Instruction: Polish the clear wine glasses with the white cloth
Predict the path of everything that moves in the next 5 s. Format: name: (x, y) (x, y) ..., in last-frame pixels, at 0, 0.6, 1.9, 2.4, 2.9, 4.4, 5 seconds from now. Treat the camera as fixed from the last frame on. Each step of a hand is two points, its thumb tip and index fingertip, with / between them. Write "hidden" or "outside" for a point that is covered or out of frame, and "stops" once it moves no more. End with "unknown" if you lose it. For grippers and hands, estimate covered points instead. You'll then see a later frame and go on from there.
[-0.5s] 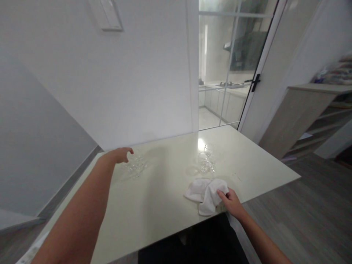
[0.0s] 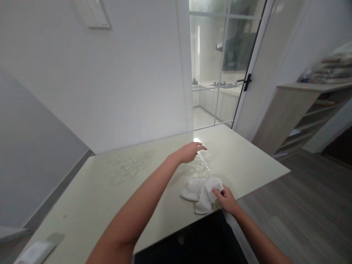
clear wine glass: (202, 161) (201, 163) (122, 190) (120, 190) (118, 189) (127, 189) (154, 193)
left hand: (197, 154)/(206, 151) (201, 157)/(204, 158) (121, 183)/(125, 186) (119, 183)/(122, 181) (94, 197)/(89, 190) (130, 198)/(128, 196) (155, 200)/(153, 194)
right hand: (213, 190)/(211, 191) (213, 189)/(212, 191) (214, 189)/(214, 191) (214, 190)/(215, 192) (214, 190)/(216, 194) (212, 190)/(215, 195) (205, 186)/(203, 190)

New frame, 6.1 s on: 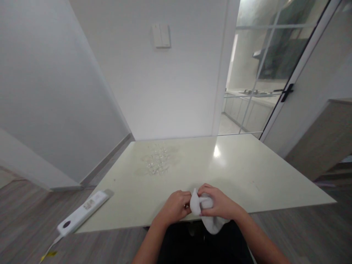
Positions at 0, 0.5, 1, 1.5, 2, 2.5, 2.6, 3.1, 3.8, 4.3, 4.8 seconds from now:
white cloth: (208, 210) (210, 218) (209, 210) (207, 202) (208, 201) (205, 208) (206, 208) (207, 203) (209, 202) (208, 208) (205, 201)
clear wine glass: (195, 201) (197, 208) (198, 200) (198, 192) (198, 191) (196, 197) (196, 197) (198, 195) (200, 193) (198, 198) (196, 198)
left hand: (192, 208)/(193, 209) (198, 214)/(193, 217) (192, 194)/(190, 200) (192, 191)/(190, 193) (190, 188)/(190, 193) (186, 185)/(188, 191) (186, 185)/(188, 192) (188, 186)/(189, 193) (190, 189)/(188, 194) (188, 188)/(188, 196) (185, 183)/(189, 195)
right hand: (201, 215)/(198, 201) (202, 201)/(201, 193) (204, 196)/(205, 185) (204, 197)/(204, 186) (204, 202)/(205, 183) (204, 209)/(201, 185) (203, 210)/(200, 186) (204, 203)/(206, 184) (211, 188)/(210, 180) (208, 191)/(205, 186) (202, 207)/(201, 192)

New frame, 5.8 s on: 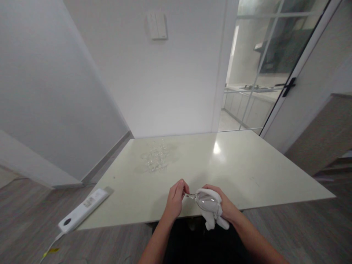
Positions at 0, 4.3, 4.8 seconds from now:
clear wine glass: (202, 200) (195, 189) (196, 190)
left hand: (184, 181)/(188, 194) (199, 195)/(195, 177) (201, 199)/(197, 181)

